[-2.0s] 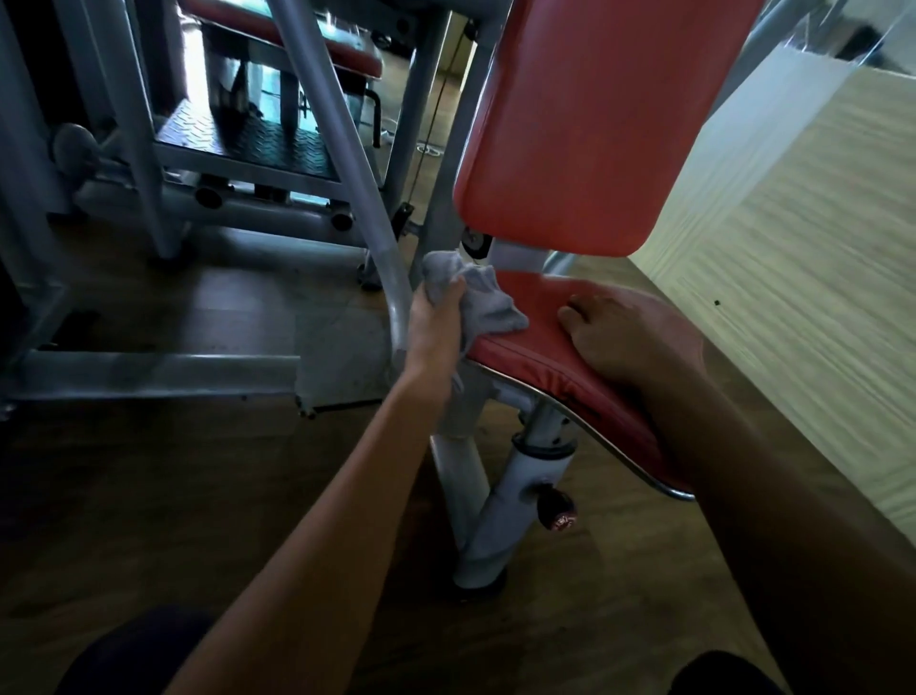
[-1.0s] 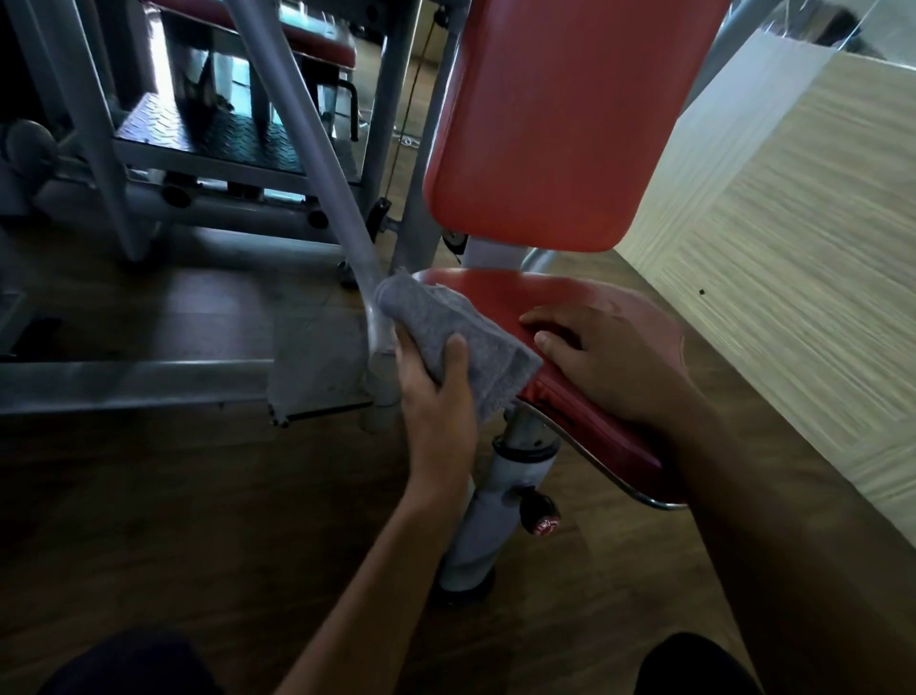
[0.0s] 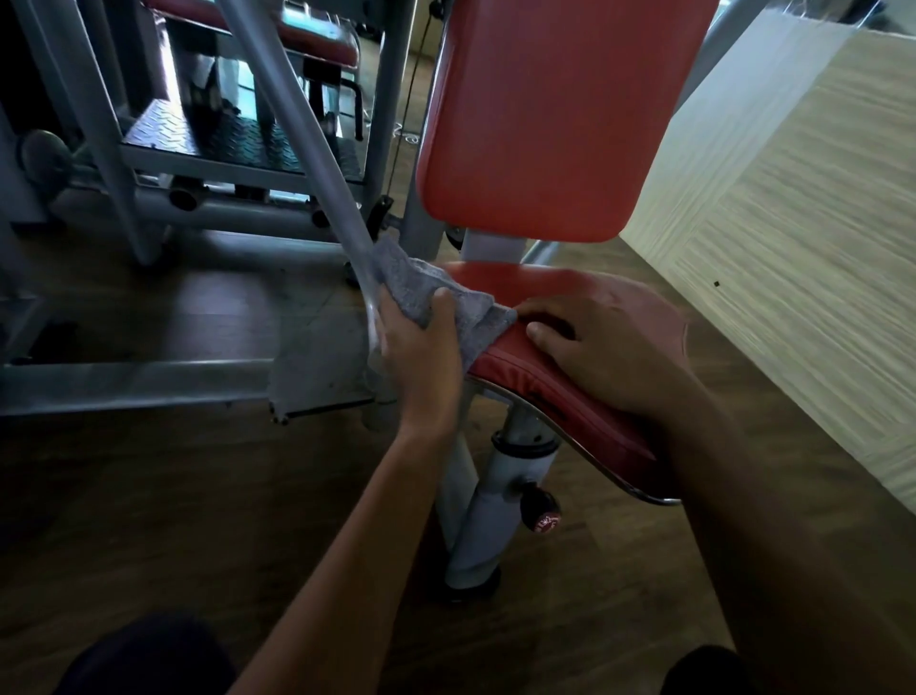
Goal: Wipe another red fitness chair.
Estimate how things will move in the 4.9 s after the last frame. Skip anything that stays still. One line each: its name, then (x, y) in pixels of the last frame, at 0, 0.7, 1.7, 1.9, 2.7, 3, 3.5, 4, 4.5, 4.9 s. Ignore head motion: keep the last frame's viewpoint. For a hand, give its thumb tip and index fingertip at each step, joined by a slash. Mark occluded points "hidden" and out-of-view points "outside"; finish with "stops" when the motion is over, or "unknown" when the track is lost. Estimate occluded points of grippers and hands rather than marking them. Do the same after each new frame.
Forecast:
grey cleaning cloth: (444, 301) (462, 320) (657, 448) (627, 430) (635, 438) (620, 431) (635, 423) (637, 437) (612, 412) (568, 401)
left hand: (444, 288)/(398, 274) (466, 297)/(430, 263) (664, 427)/(558, 396) (654, 418)/(538, 387) (710, 425)/(563, 392) (619, 427)/(535, 396) (685, 447)/(579, 403) (708, 447)/(568, 394) (634, 402)/(543, 370) (631, 362)/(578, 317)
right hand: (530, 319)/(506, 312) (534, 315)/(512, 301) (610, 319)/(583, 324) (606, 321)/(580, 332) (592, 334)/(574, 320) (591, 333)/(572, 320) (593, 335)/(573, 331) (593, 332)/(569, 322) (607, 335)/(581, 320) (627, 321)/(594, 322)

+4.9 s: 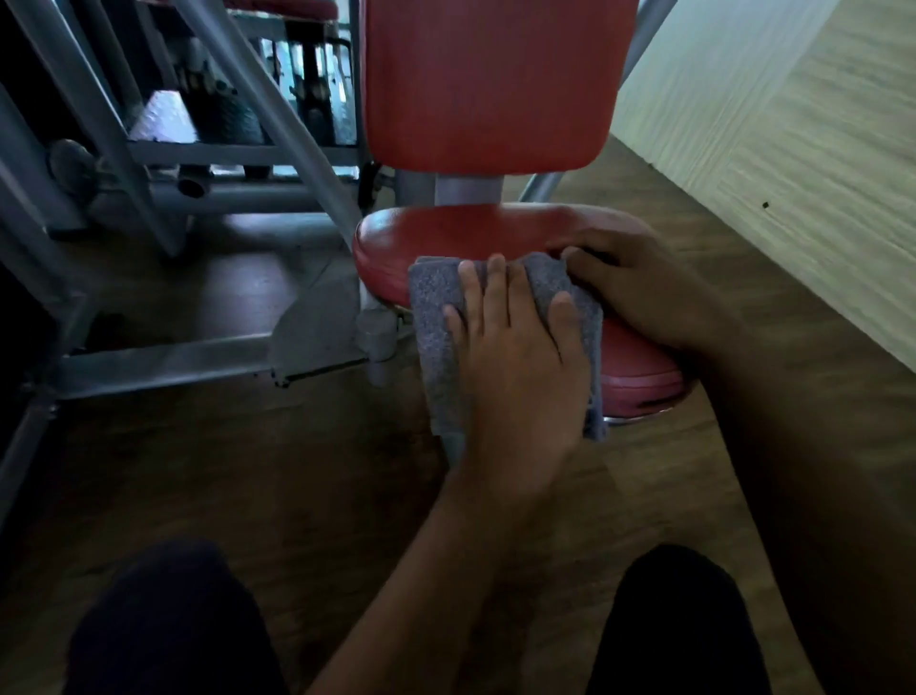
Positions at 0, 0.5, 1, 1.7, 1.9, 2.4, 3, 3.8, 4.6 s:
grey cleaning cloth: (504, 337) (569, 312) (573, 277) (605, 362) (629, 353) (622, 391) (622, 394) (655, 383) (652, 404)
left hand: (555, 289)/(511, 251) (580, 229)/(578, 239) (464, 191)/(484, 207) (540, 240)/(548, 240) (546, 242)/(555, 242) (616, 267)/(629, 266) (623, 267)/(612, 278) (617, 263)/(621, 272) (614, 262)/(624, 265)
right hand: (565, 249)/(537, 254) (600, 160)/(574, 154) (488, 245)/(530, 219) (546, 315)/(617, 314) (642, 312)/(684, 333) (568, 352)/(681, 404) (564, 354)/(668, 397) (608, 324)/(684, 372) (598, 329)/(689, 373)

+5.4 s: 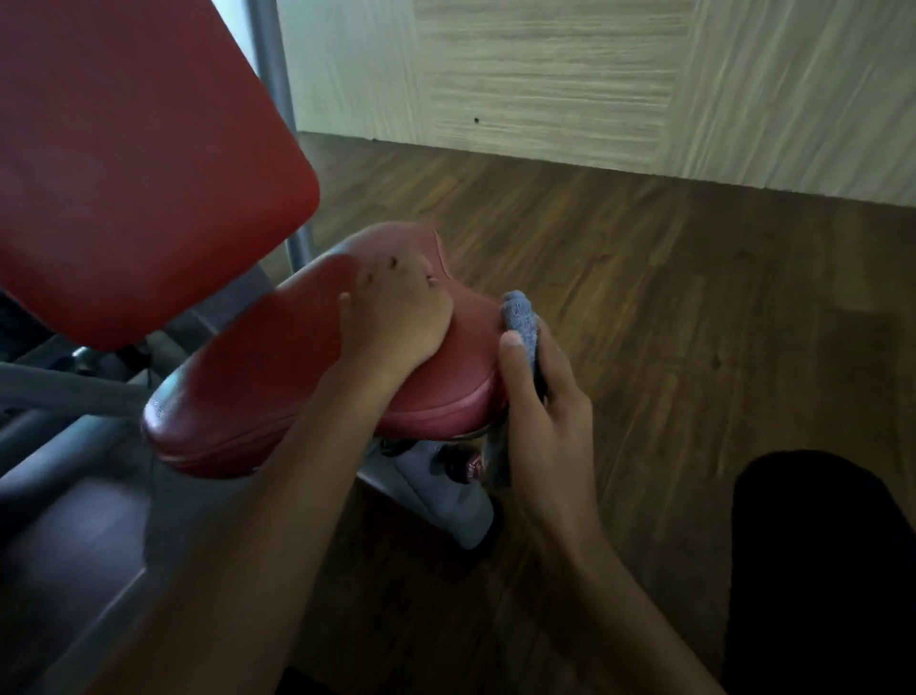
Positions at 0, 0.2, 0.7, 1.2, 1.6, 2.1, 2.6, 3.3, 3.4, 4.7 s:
grey cleaning cloth: (521, 337) (512, 307) (524, 318) (507, 303) (491, 286) (490, 282) (460, 263) (452, 259) (444, 245) (445, 232)
left hand: (420, 280)/(428, 279) (429, 279)/(429, 274) (423, 275)/(381, 265) (423, 277)/(383, 268) (423, 275)/(383, 266) (420, 278)/(382, 267) (421, 275)/(383, 266) (407, 275)/(382, 263) (407, 275)/(382, 261) (386, 232)/(371, 230)
right hand: (510, 337)/(507, 300) (522, 313)/(498, 288) (533, 298)/(492, 283) (505, 279)/(469, 284) (483, 271)/(452, 280) (492, 270)/(457, 272) (457, 256)/(438, 268) (443, 240)/(438, 265) (430, 233)/(443, 251) (430, 216)/(441, 230)

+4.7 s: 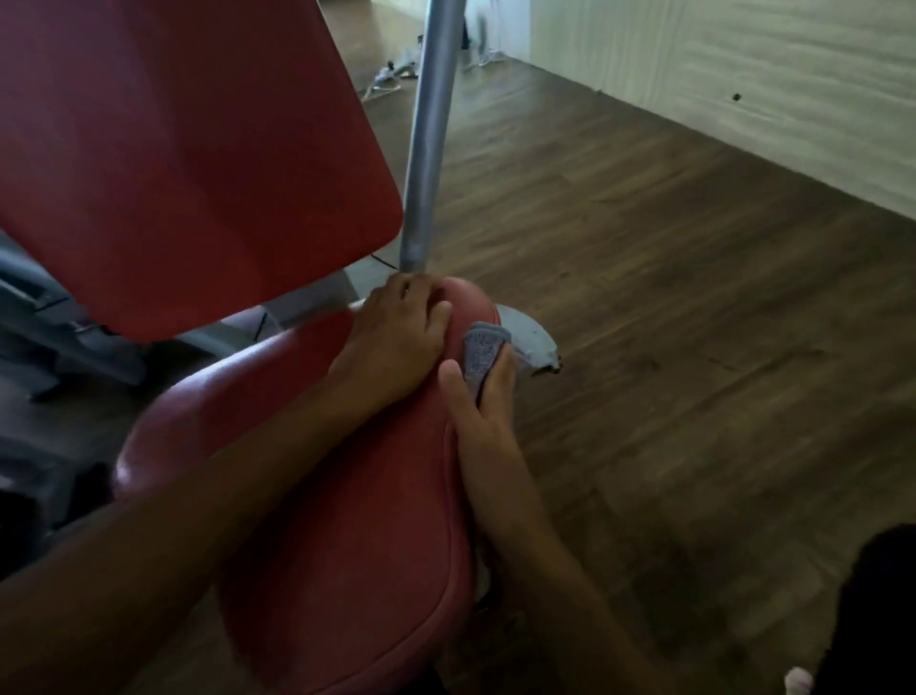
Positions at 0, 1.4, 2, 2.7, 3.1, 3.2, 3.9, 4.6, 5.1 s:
grey cleaning cloth: (482, 355) (525, 353) (527, 341) (517, 327) (515, 328) (503, 308) (506, 301) (397, 334) (370, 343)
left hand: (443, 300)/(438, 284) (438, 302)/(430, 284) (441, 299)/(430, 280) (440, 299)/(432, 281) (440, 299)/(431, 284) (441, 297)/(434, 284) (383, 300)/(386, 285) (275, 444)/(246, 422) (264, 444)/(239, 431)
right hand: (442, 353)/(502, 330) (489, 362)/(506, 317) (502, 352)/(493, 312) (494, 328)/(478, 303) (494, 326)/(477, 302) (485, 287)/(461, 293) (458, 339)/(456, 282) (347, 379)/(332, 328) (328, 401)/(328, 343)

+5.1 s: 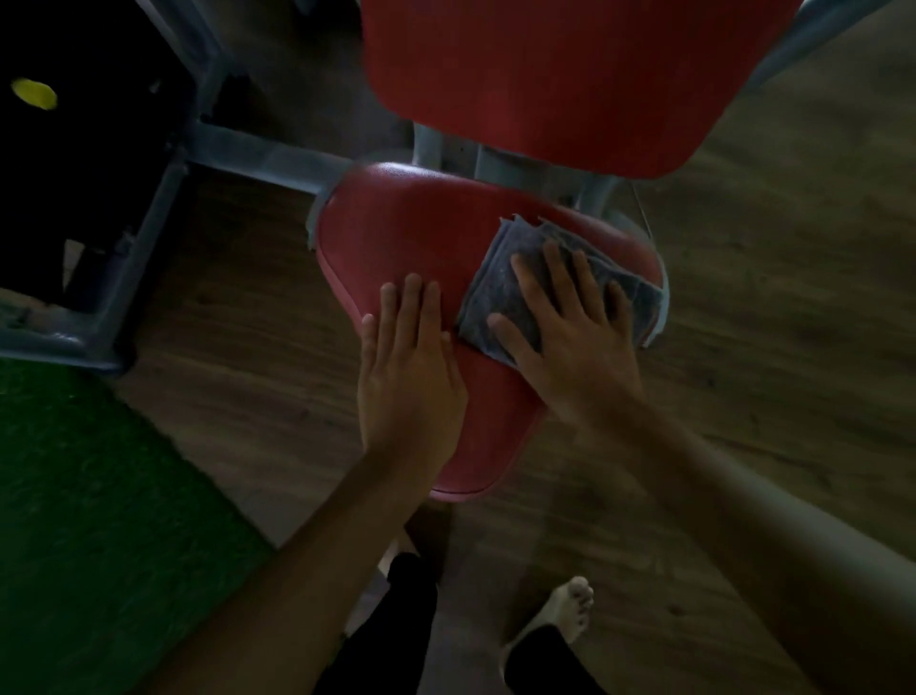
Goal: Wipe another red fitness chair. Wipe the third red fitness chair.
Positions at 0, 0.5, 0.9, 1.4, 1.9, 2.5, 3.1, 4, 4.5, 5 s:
grey cleaning cloth: (552, 292) (549, 297) (542, 303) (537, 305) (543, 312) hidden hidden hidden hidden hidden
left hand: (445, 328)/(423, 278) (438, 331)/(420, 285) (436, 330)/(418, 284) (435, 331)/(420, 284) (446, 326)/(445, 285) unknown
right hand: (497, 318)/(521, 252) (501, 330)/(524, 256) (501, 325)/(519, 261) (507, 320)/(505, 275) (554, 290)/(532, 276) unknown

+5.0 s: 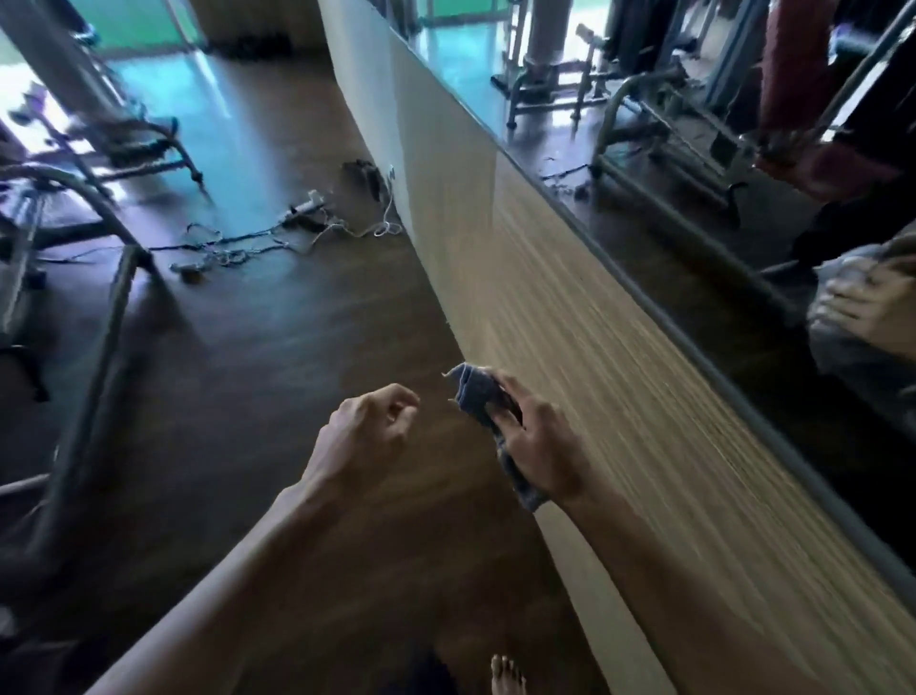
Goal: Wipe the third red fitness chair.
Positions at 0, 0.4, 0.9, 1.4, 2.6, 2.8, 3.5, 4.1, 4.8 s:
grey cleaning cloth: (491, 416) (321, 283) (149, 225) outside outside outside outside outside outside
left hand: (413, 407)/(420, 400) (265, 297)/(269, 296) (101, 247)/(104, 248) outside outside outside outside stops
right hand: (488, 405)/(477, 367) (321, 280)/(302, 260) (149, 221)/(123, 211) outside outside outside outside outside outside

